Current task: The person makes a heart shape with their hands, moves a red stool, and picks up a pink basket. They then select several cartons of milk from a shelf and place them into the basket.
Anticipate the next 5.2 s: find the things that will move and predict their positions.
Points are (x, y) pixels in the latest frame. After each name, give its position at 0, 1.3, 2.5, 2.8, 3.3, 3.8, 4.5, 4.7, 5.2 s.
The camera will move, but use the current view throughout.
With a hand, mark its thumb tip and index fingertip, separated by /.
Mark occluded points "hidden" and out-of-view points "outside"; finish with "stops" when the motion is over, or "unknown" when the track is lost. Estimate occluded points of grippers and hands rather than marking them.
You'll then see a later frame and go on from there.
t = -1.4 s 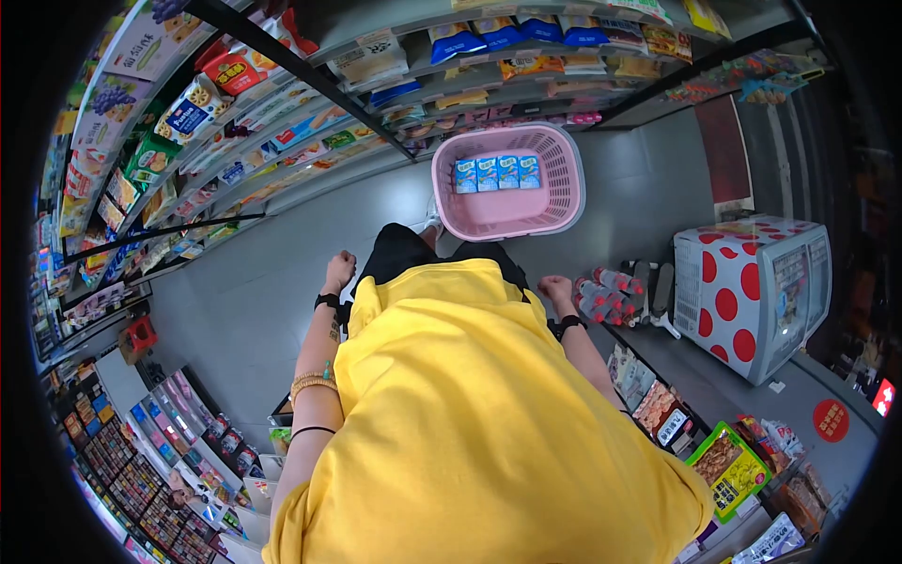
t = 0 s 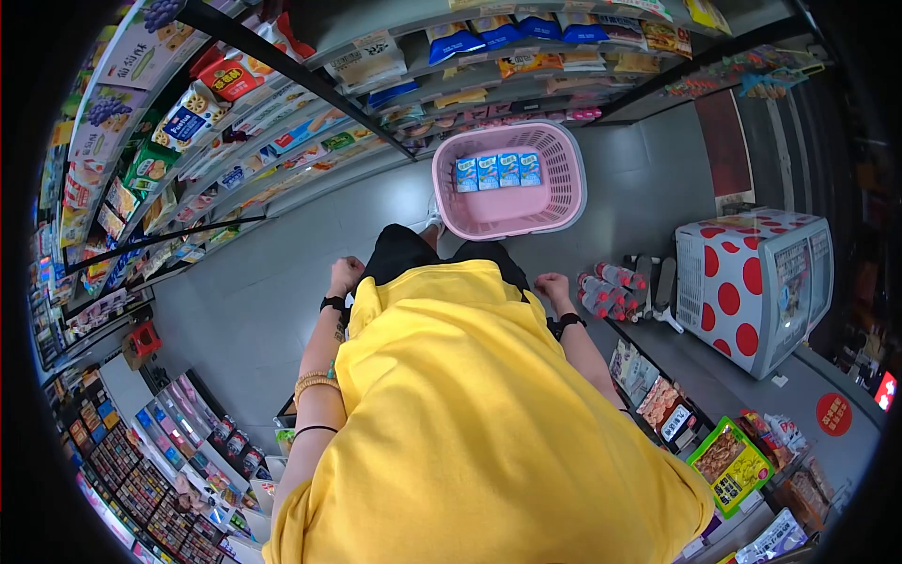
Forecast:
left hand: (361, 269)/(361, 268) (367, 264)/(362, 265) (363, 271)/(342, 269) (363, 270)/(341, 266) (365, 273)/(354, 280) (353, 271)/(352, 272) (364, 263)/(356, 268) (364, 264)/(357, 270) (363, 258)/(356, 261)
right hand: (537, 281)/(536, 280) (536, 273)/(536, 272) (537, 269)/(537, 267) (536, 266)/(537, 261) (538, 264)/(538, 260) (621, 164)/(585, 163) (753, 484)/(715, 499) (756, 507)/(729, 518) (788, 546)/outside

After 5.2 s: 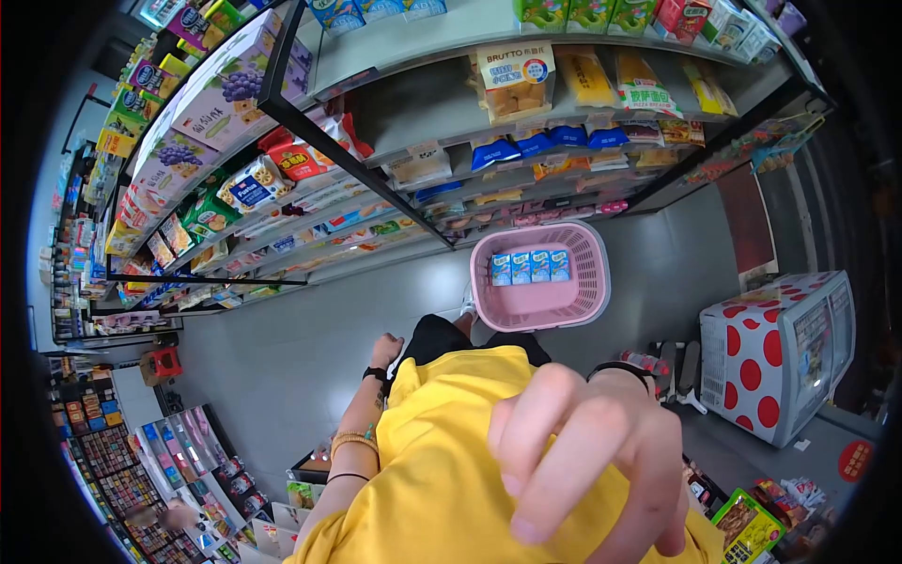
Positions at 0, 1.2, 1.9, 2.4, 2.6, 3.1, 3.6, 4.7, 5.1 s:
pair of blue milk cartons: (424, 7) (424, 7) outside outside outside (438, 3) (405, 24) (537, 274) (557, 277)
left hand: (402, 339)/(394, 341) (454, 88)/(452, 61) outside outside outside (421, 21)/outside (394, 61)/outside (525, 322)/(538, 232) (545, 329)/(563, 226)
right hand: (686, 545)/outside (568, 389)/(569, 390) (563, 368)/(564, 371) (561, 370)/(562, 372) (564, 370)/(563, 372) (567, 369)/(568, 368) (578, 335)/(581, 332) (543, 290)/(533, 260) (577, 284)/(553, 258)

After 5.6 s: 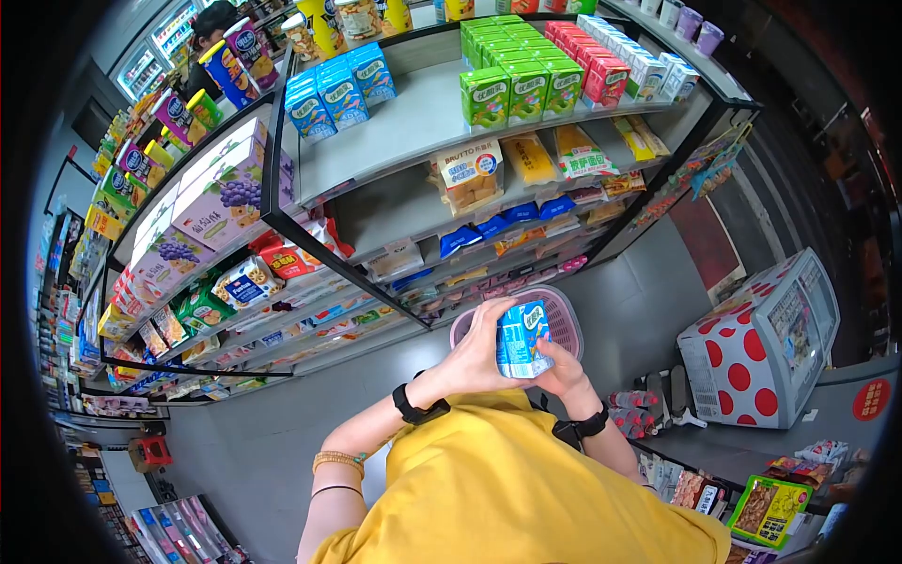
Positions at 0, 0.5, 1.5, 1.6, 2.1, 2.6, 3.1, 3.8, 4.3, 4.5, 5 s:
pair of blue milk cartons: (523, 340) (521, 351) (520, 377) (520, 378) (516, 378) (517, 378) (519, 375) (545, 375) stops
left hand: (529, 377)/(516, 300) (515, 383)/(520, 314) (515, 385)/(531, 337) (515, 386)/(530, 336) (513, 378)/(522, 337) (509, 379)/(520, 344) (499, 368)/(508, 324) (384, 424)/(384, 431) (383, 408)/(383, 412) (384, 414)/(384, 418) (385, 421)/(386, 425)
right hand: (539, 340)/(514, 326) (535, 352)/(514, 335) (537, 384)/(504, 363) (537, 384)/(505, 363) (538, 380)/(506, 364) (537, 379)/(503, 361) (533, 380)/(507, 362) (538, 373)/(541, 369) stops

